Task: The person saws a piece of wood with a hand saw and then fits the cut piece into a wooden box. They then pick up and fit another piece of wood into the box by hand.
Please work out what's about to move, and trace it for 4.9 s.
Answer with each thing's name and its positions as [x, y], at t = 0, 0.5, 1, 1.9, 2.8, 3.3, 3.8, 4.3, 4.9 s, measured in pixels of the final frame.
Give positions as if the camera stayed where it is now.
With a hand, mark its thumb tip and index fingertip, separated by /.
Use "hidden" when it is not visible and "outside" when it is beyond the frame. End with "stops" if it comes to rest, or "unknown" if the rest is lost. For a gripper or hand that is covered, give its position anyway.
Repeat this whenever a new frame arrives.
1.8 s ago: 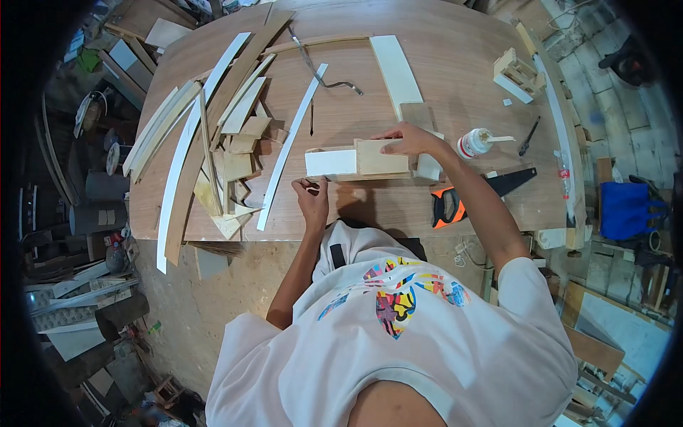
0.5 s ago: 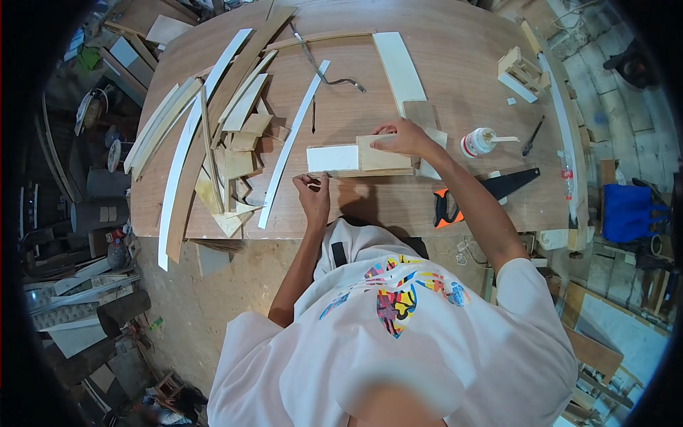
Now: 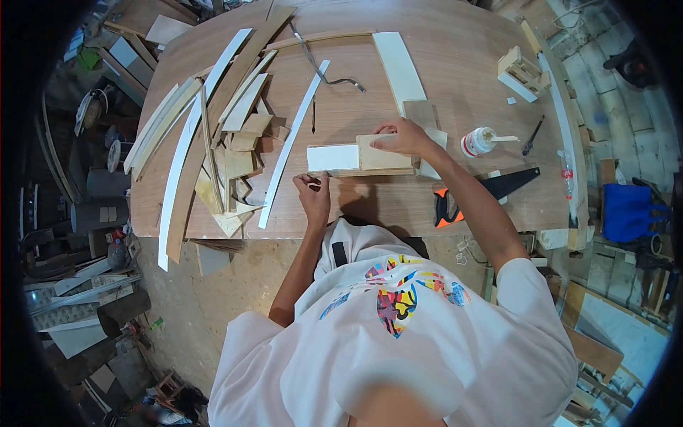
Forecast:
small plywood panel: [384, 153] [384, 154] [389, 160] [414, 196] [431, 211] [424, 205] [419, 210] [431, 244] [442, 303]
hand saw with orange handle: [488, 190] [488, 190] [488, 190] [488, 190] [488, 190] [488, 190] [485, 193] [483, 192] [508, 213]
wooden box with white side and extended base: [345, 159] [345, 160] [347, 174] [339, 183] [333, 182] stops
left hand: [324, 173]/[310, 179] [325, 174]/[310, 180] [323, 195]/[311, 198] [301, 199]/[305, 199] [411, 183]/[416, 182] [410, 174]/[411, 173] [422, 176]/[422, 178] [441, 204]/[439, 201] [458, 274]/[459, 262]
right hand: [374, 147]/[377, 135] [373, 149]/[380, 136] [385, 146]/[392, 139] [420, 181]/[428, 171] [438, 199]/[445, 188] [453, 191]/[444, 188] [426, 205]/[442, 198] [436, 206]/[450, 199] [488, 235]/[482, 244]

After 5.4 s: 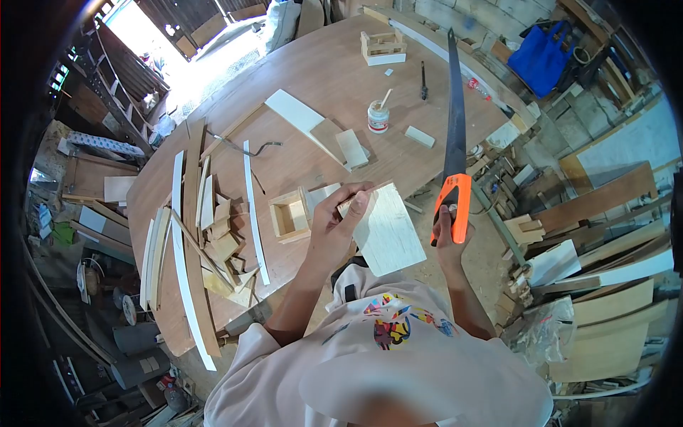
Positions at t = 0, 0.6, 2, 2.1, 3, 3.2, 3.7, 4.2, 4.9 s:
small plywood panel: [382, 230] [379, 236] [373, 218] [371, 216] [343, 201] [332, 197] [305, 184] [291, 181] [301, 182]
hand saw with orange handle: [456, 149] [452, 180] [358, 196] [355, 193] [445, 163] [455, 160] [430, 150] [413, 151] [413, 148]
left hand: [364, 196]/[371, 189] [367, 204]/[366, 195] [351, 195]/[351, 191] [348, 194]/[347, 190] [321, 172]/[326, 168] [310, 170]/[316, 164] [277, 166]/[290, 163] [263, 170]/[275, 167] [271, 174]/[280, 170]
right hand: [441, 208]/[444, 222] [440, 291]/[456, 299] [408, 317]/[414, 315] [405, 320]/[410, 317] [449, 253]/[456, 266] [449, 210]/[453, 221] [417, 180]/[421, 183] [386, 189]/[390, 176] [335, 172]/[326, 182]

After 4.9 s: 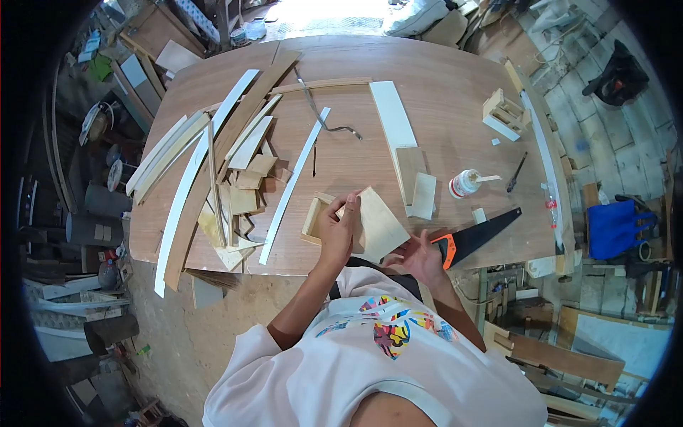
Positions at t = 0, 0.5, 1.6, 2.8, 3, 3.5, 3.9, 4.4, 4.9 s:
small plywood panel: [376, 226] [376, 257] [379, 248] [379, 197] stops
wooden box with white side and extended base: [319, 219] [319, 219] [341, 214] [344, 198] stops
left hand: [352, 196]/[362, 194] [281, 230]/[288, 234] [310, 228]/[303, 223] [323, 212]/[308, 207] stops
right hand: [411, 234]/[393, 232] [399, 251]/[393, 248] [394, 249]/[389, 243] [392, 194]/[389, 193] [392, 195]/[391, 196] [394, 193]/[393, 193] [393, 195]/[395, 186] [394, 196]/[393, 192] [394, 195]/[394, 194]

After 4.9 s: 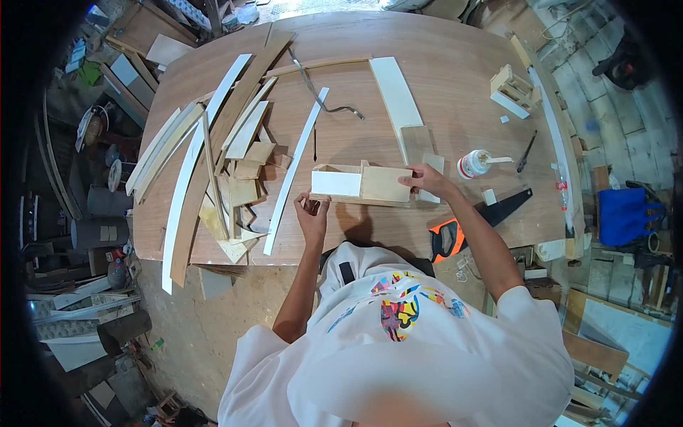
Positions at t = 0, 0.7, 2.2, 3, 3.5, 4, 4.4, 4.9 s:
small plywood panel: [385, 184] [395, 195] [451, 245] [441, 243] [442, 229] [444, 210] [441, 206] [434, 207]
wooden box with white side and extended base: [348, 184] [343, 205] [329, 221] stops
left hand: [326, 199]/[309, 194] [304, 221]/[308, 218] [466, 210]/[482, 186] [454, 211]/[471, 185] [453, 189]/[464, 167] [449, 167]/[456, 150] [445, 160]/[452, 147] [439, 159]/[446, 149]
right hand: [400, 180]/[401, 177] [415, 195]/[409, 195] [450, 278]/[443, 261] [444, 274]/[433, 257] [446, 260]/[435, 241] [451, 241]/[437, 224] [447, 236]/[435, 219] [440, 237]/[428, 220]

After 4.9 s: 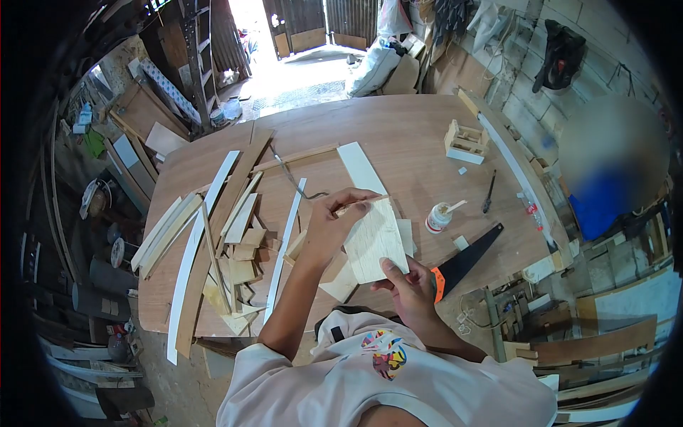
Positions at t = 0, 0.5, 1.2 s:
small plywood panel: [375, 241] [369, 244] [362, 249]
left hand: [366, 206]/[374, 199] [358, 210]/[363, 208] [350, 220]/[355, 216]

